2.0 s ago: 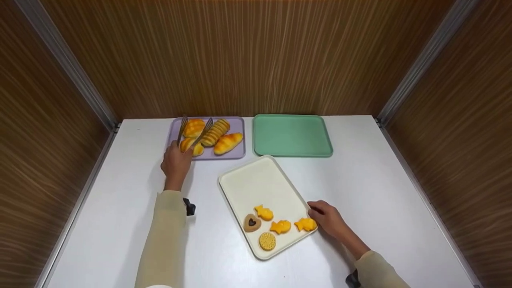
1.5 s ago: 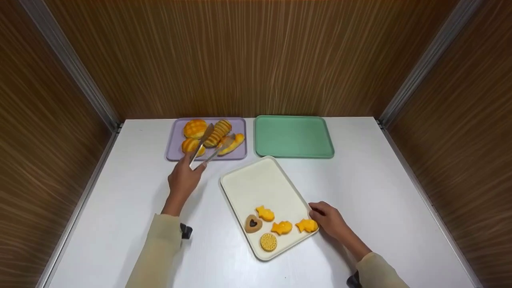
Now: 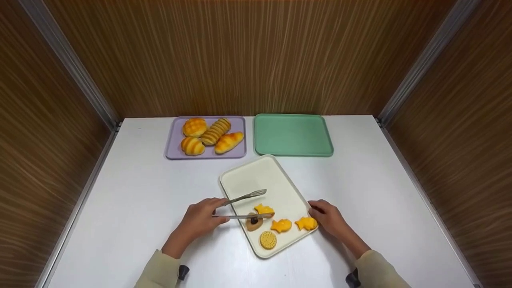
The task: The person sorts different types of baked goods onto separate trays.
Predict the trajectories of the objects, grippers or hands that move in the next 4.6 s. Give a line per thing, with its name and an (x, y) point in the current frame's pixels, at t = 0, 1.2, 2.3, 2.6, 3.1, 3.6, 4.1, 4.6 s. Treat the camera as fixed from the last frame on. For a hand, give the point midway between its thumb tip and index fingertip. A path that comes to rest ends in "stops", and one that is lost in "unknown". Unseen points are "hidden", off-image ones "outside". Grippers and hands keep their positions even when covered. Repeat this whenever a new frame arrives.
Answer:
metal tongs: (241, 206) (240, 202) (240, 199) (242, 194) (245, 194) (246, 194) (247, 191) (249, 183)
orange fish-shaped cookie: (265, 210) (260, 201) (262, 196) (264, 190) (264, 191) (265, 191) (265, 187) (266, 179)
left hand: (234, 207) (230, 203) (232, 201) (235, 196) (237, 197) (239, 197) (240, 194) (241, 186)

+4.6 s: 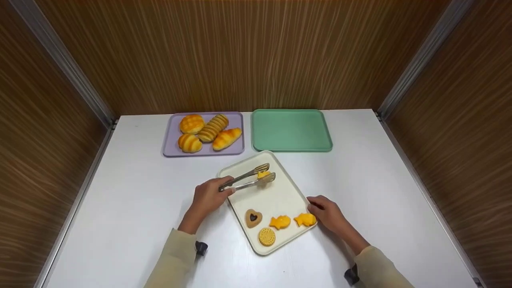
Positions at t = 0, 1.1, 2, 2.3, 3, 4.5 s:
metal tongs: (247, 180) (257, 146) (254, 148) (255, 158) (258, 193) (255, 220)
orange fish-shaped cookie: (264, 175) (266, 141) stops
left hand: (239, 183) (251, 149) (248, 151) (248, 162) (248, 196) (248, 222)

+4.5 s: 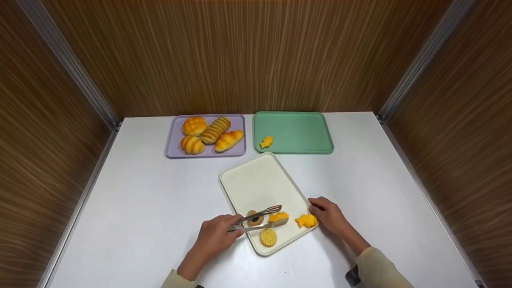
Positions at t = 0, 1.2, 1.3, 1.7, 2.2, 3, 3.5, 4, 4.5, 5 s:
metal tongs: (257, 221) (257, 208) (256, 206) (256, 199) (255, 187) (260, 159) (269, 148) (270, 147) (267, 150) (275, 178)
orange fish-shaped cookie: (278, 218) (277, 203) (278, 200) (278, 192) (276, 180) (276, 151) (282, 143) stops
left hand: (249, 222) (246, 211) (246, 209) (247, 202) (247, 191) (254, 163) (264, 153) (265, 153) (263, 157) (267, 180)

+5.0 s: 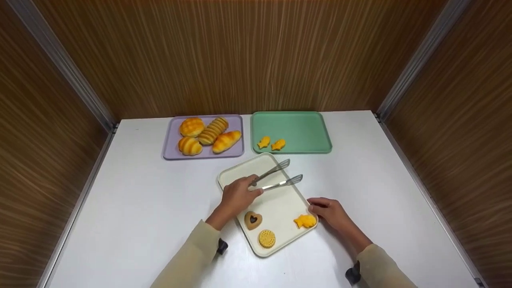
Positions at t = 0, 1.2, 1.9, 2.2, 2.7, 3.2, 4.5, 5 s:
metal tongs: (274, 178) (276, 219) (283, 219) (283, 219) (279, 214) (272, 201) (272, 162) (281, 148)
orange fish-shaped cookie: (305, 221) (305, 221) (305, 221) (306, 219) (303, 214) (297, 197) (292, 155) (294, 144)
left hand: (265, 181) (266, 218) (272, 218) (272, 218) (269, 214) (264, 203) (266, 165) (274, 154)

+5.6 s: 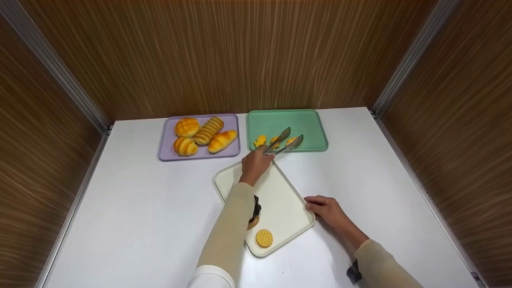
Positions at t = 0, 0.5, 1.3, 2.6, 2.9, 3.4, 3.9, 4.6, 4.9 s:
metal tongs: (281, 144) (277, 144) (266, 169) (234, 217) (228, 221) (225, 224) (226, 225) (231, 217) (235, 207)
brown heart-shaped cookie: (254, 222) (254, 222) (254, 222) (254, 222) (254, 222) (254, 222) (250, 221) (255, 213) (259, 203)
left hand: (275, 148) (271, 150) (257, 173) (225, 220) (218, 226) (216, 229) (217, 229) (221, 221) (225, 211)

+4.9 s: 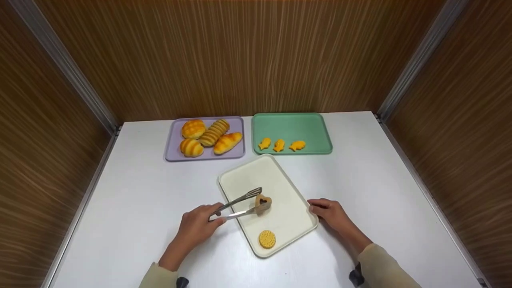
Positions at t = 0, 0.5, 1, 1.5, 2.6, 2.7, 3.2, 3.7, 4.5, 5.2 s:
metal tongs: (239, 207) (243, 189) (248, 173) (254, 158) (263, 137) (263, 137) (261, 137) (263, 139) (264, 176) (247, 221)
brown heart-shaped cookie: (263, 203) (266, 183) (268, 168) (272, 153) (272, 133) stops
left hand: (230, 211) (235, 193) (239, 177) (247, 162) (258, 144) (258, 143) (257, 143) (258, 147) (254, 182) (237, 224)

